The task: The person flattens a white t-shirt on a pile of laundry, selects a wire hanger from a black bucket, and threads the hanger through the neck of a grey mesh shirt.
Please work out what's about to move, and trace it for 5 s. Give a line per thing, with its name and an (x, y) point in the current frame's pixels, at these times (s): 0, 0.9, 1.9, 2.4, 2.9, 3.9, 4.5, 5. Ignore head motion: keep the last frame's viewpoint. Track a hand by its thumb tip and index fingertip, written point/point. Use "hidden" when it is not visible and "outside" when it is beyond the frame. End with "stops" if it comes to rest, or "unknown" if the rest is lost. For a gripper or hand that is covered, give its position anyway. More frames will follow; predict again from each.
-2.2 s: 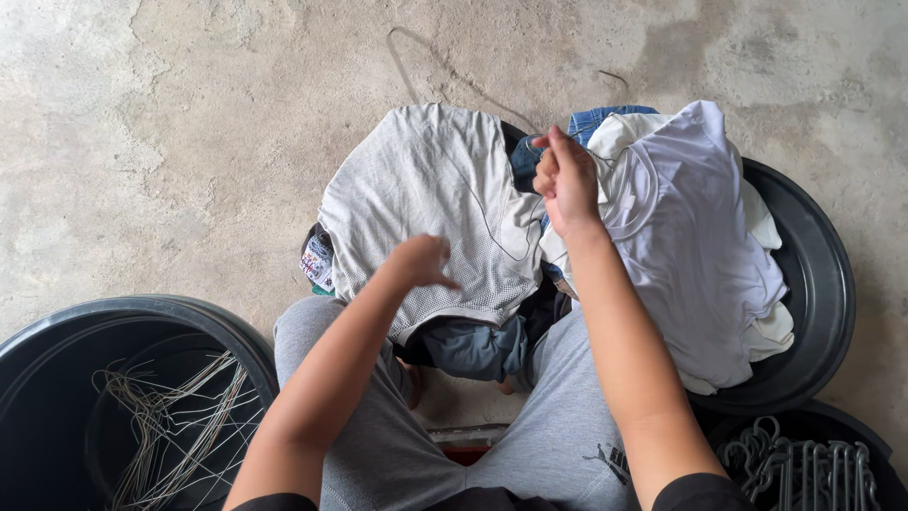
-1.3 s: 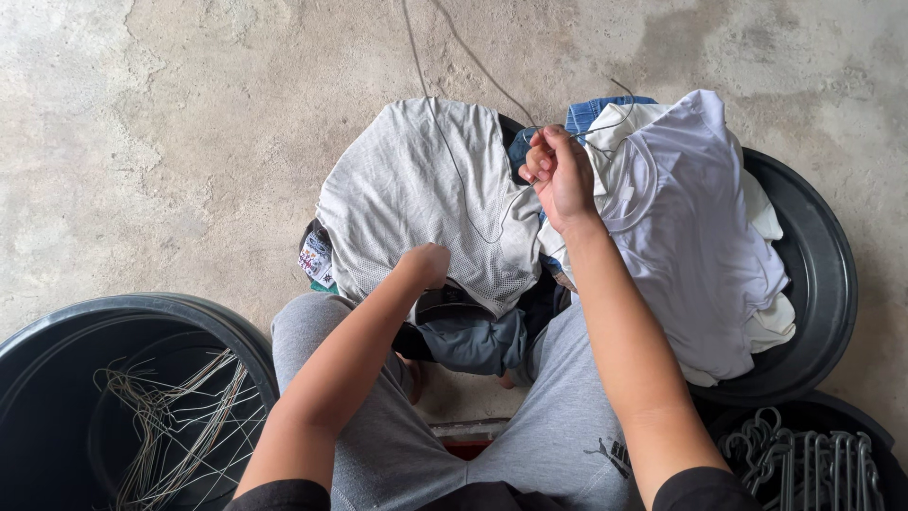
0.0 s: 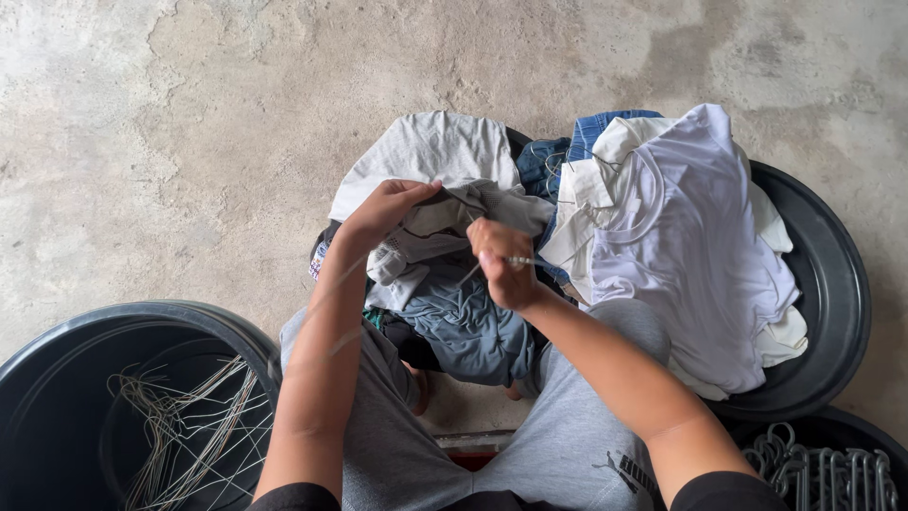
grey mesh shirt: (433, 173) (440, 164) (449, 158) (445, 158) (436, 169) (446, 161) stops
wire hanger: (426, 270) (486, 184) (481, 172) (477, 171) (464, 187) (520, 213) (524, 219) (494, 191)
left hand: (435, 184)/(439, 201) (396, 199)/(382, 182) (370, 162)/(391, 158) (364, 147)/(369, 151) (348, 148)/(355, 163) (407, 154)/(407, 163) (465, 191)/(454, 191) (360, 159)/(363, 194)
right hand: (483, 254)/(493, 263) (528, 175)/(544, 193) (528, 149)/(547, 175) (525, 153)/(543, 176) (532, 167)/(597, 142) (447, 200)/(421, 185) (440, 232)/(443, 216) (431, 216)/(431, 215)

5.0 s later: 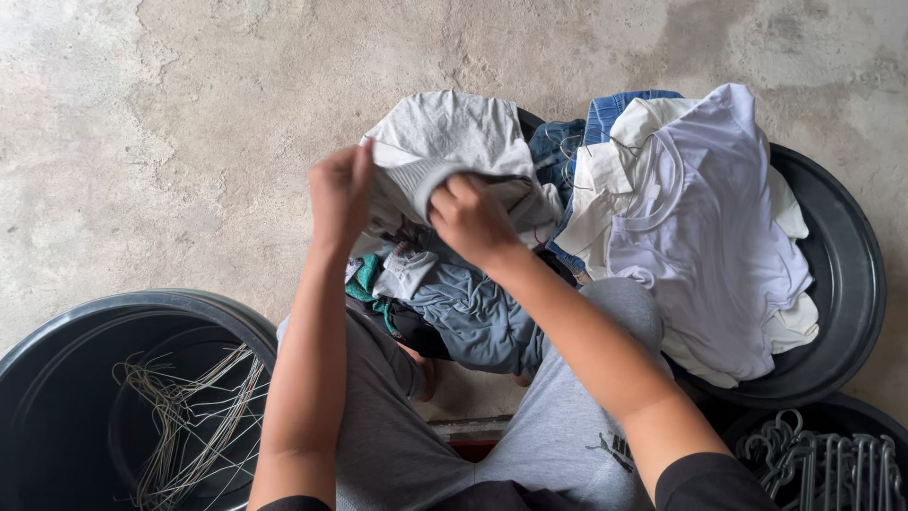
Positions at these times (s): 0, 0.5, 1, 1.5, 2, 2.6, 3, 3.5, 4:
grey mesh shirt: (454, 153) (424, 155) (438, 161) (450, 158) (448, 156) (441, 165) (423, 195) (419, 193) (427, 187)
wire hanger: (504, 179) (462, 150) (448, 186) (479, 159) (467, 196) (433, 201) (435, 266) (439, 248) (447, 246)
left hand: (366, 143)/(369, 180) (273, 125)/(296, 167) (253, 125)/(276, 163) (438, 176)/(424, 170) (472, 194)/(460, 187) (413, 179)/(398, 191) (471, 273)/(438, 278) (453, 233)/(443, 245) (447, 239)/(444, 248)
right hand: (438, 204)/(439, 202) (487, 166)/(491, 151) (460, 184)/(466, 177) (506, 154)/(514, 151) (480, 189)/(480, 185) (537, 196)/(525, 181) (543, 204)/(554, 178) (477, 265)/(485, 263) (474, 240)/(476, 250)

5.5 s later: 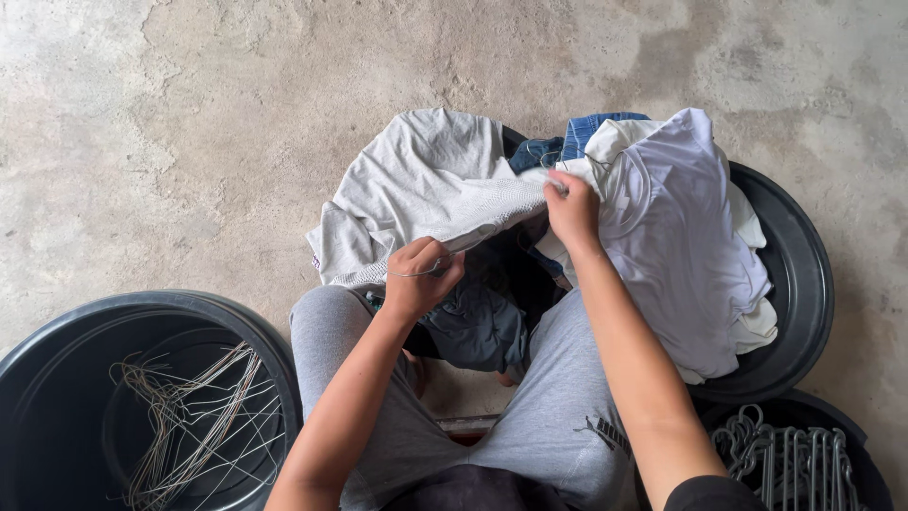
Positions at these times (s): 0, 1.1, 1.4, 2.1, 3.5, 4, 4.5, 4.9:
grey mesh shirt: (433, 192) (434, 192) (438, 200) (458, 193) (456, 188) stops
wire hanger: (443, 253) (444, 258) (463, 269) (469, 269) (475, 260) (504, 270) (491, 247) (485, 244)
left hand: (461, 255)/(441, 263) (460, 266)/(437, 280) (484, 281)/(458, 293) (480, 281)/(474, 261) (457, 286)/(474, 269) (433, 243)/(431, 223) (441, 269)/(437, 252) (452, 266)/(440, 245)
right hand: (546, 182)/(550, 167) (586, 152)/(577, 176) (556, 176)/(563, 179) (473, 282)/(470, 255) (461, 261)/(483, 266) (516, 252)/(538, 263) (503, 232)/(526, 247) (491, 231)/(511, 243)

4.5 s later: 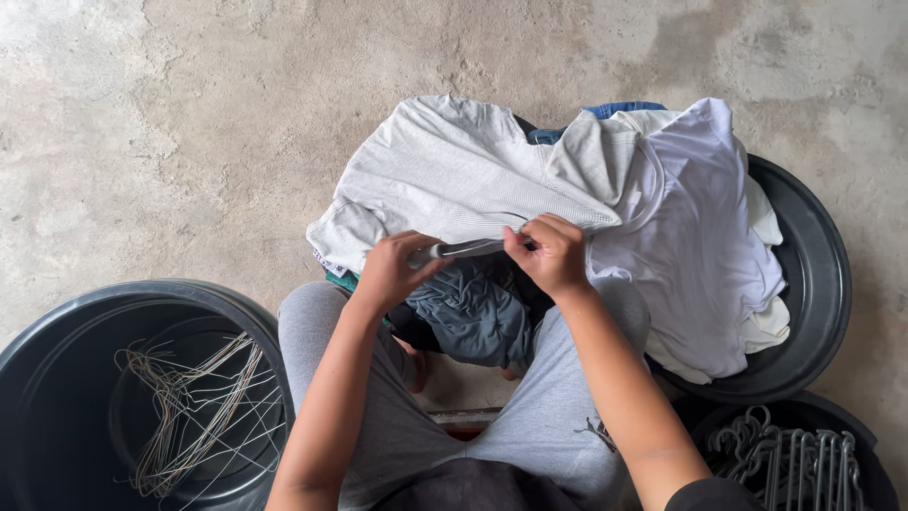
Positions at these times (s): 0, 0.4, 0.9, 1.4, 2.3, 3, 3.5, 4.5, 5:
grey mesh shirt: (461, 177) (463, 177) (465, 181) (474, 174) (459, 185) (440, 192) (428, 193) (430, 149) (506, 221)
wire hanger: (494, 241) (487, 238) (537, 241) (501, 243) (422, 239) (376, 234) (360, 249) (247, 170) (348, 216)
left hand: (442, 263)/(438, 245) (453, 261)/(440, 238) (403, 231)/(402, 227) (413, 221)/(394, 251) (445, 241)/(450, 233) (409, 245)/(394, 231) (380, 246)/(331, 212) (237, 159)/(202, 88) (338, 214)/(333, 188)
right hand: (506, 225)/(529, 242) (493, 225)/(514, 238) (577, 224)/(589, 240) (521, 218)/(540, 242) (457, 257)/(455, 245) (485, 148)/(508, 142) (481, 147)/(488, 145) (595, 49)/(589, 55) (689, 234)/(681, 221)

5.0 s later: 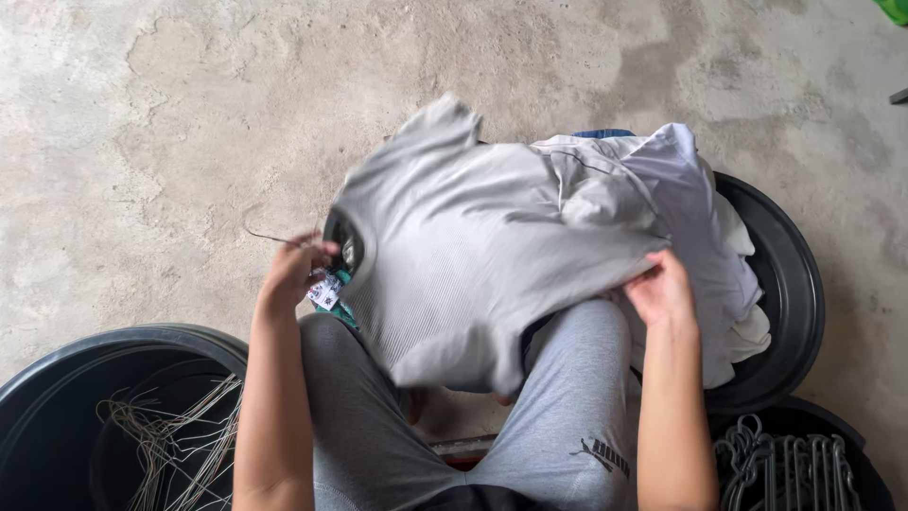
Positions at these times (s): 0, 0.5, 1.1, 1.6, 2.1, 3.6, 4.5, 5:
grey mesh shirt: (482, 248) (479, 253) (497, 240) (483, 250) (490, 230) (488, 239) stops
wire hanger: (333, 253) (327, 238) (312, 237) (325, 240) (314, 233) (345, 239) stops
left hand: (324, 251)/(319, 227) (320, 228)/(327, 218) (301, 221)/(312, 219) (315, 228)/(316, 232) (301, 221)/(310, 222) (431, 229)/(404, 189) (480, 253)/(442, 208) (450, 262)/(422, 225)
right hand: (652, 251)/(644, 239) (602, 212)/(624, 203) (738, 240)/(750, 242) (635, 240)/(651, 232) (690, 164)/(686, 162) (498, 217)/(511, 172) (515, 208)/(539, 171) (517, 214)/(527, 186)

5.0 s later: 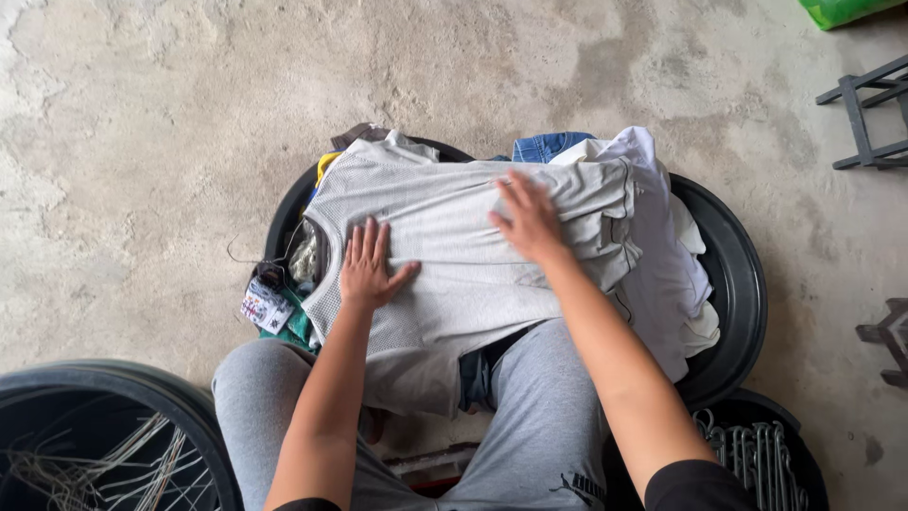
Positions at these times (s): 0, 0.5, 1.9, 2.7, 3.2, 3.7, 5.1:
grey mesh shirt: (457, 255) (457, 255) (457, 255) (457, 255) (474, 251) (506, 250) (674, 210)
wire hanger: (291, 258) (291, 258) (291, 258) (291, 258) (311, 241) (323, 221) (642, 136)
left hand: (417, 268)/(384, 225) (447, 269)/(422, 217) (390, 234)/(356, 213) (345, 232)/(314, 234) (309, 247)/(292, 235) (289, 194)/(276, 195) (541, 113)/(536, 114)
right hand: (490, 214)/(500, 181) (454, 233)/(462, 188) (595, 236)/(628, 227) (611, 230)/(627, 234) (611, 235)/(622, 217) (651, 230)/(665, 198) (669, 281)/(698, 279)

